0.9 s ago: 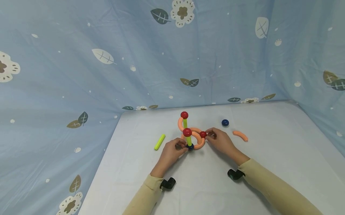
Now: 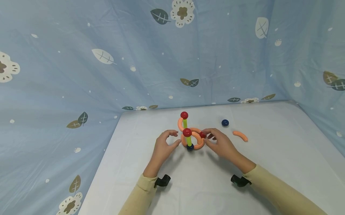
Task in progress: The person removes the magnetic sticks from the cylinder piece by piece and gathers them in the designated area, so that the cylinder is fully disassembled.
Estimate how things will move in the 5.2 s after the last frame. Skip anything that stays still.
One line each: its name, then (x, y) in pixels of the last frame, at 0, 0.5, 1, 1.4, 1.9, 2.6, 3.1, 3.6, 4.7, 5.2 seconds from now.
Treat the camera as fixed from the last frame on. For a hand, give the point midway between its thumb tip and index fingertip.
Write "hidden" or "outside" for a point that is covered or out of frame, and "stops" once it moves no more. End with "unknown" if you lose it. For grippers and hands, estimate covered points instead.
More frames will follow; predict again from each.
curved orange magnetic stick: (197, 136) (197, 136) (197, 136) (197, 136) (197, 136) (205, 138) (219, 140) (229, 140) (236, 142) (236, 142)
left hand: (178, 137) (181, 133) (187, 133) stops
right hand: (203, 137) (198, 136) (193, 137) (192, 136) (192, 136) (201, 139) (217, 141) (228, 142) (236, 143) (236, 142)

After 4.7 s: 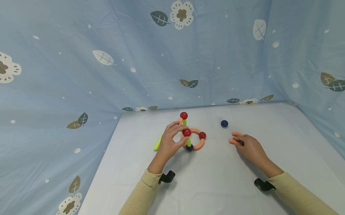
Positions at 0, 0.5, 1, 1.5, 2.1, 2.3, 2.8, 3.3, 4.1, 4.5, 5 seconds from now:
left hand: (187, 134) (187, 134) (186, 133) (180, 129) (179, 128) (180, 129) (181, 130) (182, 131) (181, 131) (181, 131) (181, 135)
right hand: (236, 143) (235, 143) (231, 140) (224, 139) (204, 136) (196, 136) (186, 134) stops

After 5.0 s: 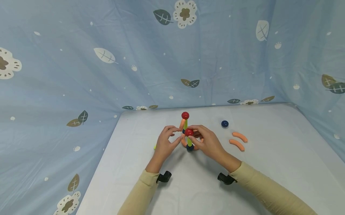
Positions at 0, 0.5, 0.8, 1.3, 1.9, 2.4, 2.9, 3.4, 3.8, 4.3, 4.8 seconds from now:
red magnetic ball: (189, 133) (189, 132) (189, 132) (189, 132) (192, 130) (206, 124) (214, 122) stops
left hand: (182, 135) (185, 141) (188, 142) stops
right hand: (187, 134) (187, 134) (187, 134) (187, 134) (191, 132) (205, 125) (213, 123) (214, 124) (215, 124) (213, 126) (206, 134)

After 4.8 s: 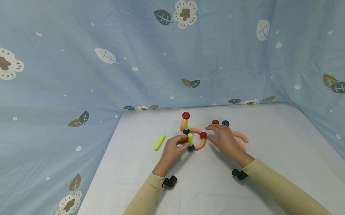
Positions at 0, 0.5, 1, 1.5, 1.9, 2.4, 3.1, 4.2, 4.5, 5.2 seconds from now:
straight lime green magnetic stick: (190, 140) (190, 139) (190, 140) (191, 139) (191, 139) (192, 139) (191, 138) (219, 137) (231, 136) (255, 137)
right hand: (207, 134) (199, 140) (189, 143) (189, 143) (189, 144) (190, 144) (190, 142) (220, 141) (232, 139) (258, 140)

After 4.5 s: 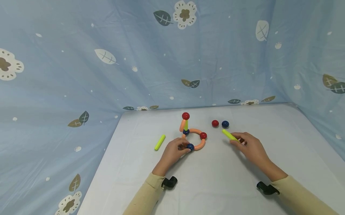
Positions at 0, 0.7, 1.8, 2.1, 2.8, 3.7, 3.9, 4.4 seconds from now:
straight lime green magnetic stick: (231, 136) (255, 137) (256, 140) stops
left hand: (189, 149) (189, 149) (187, 146) (182, 145) (177, 134) (179, 126) stops
right hand: (232, 140) (257, 140) (253, 137) (241, 135) (211, 131) (186, 118) stops

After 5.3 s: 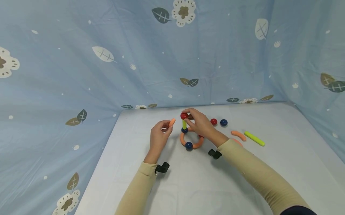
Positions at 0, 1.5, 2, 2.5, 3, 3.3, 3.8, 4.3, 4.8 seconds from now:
curved orange magnetic stick: (172, 123) (152, 134) stops
left hand: (170, 125) (149, 135) (149, 136) (148, 136) (151, 132) (157, 128) (172, 127) (182, 125) (183, 124)

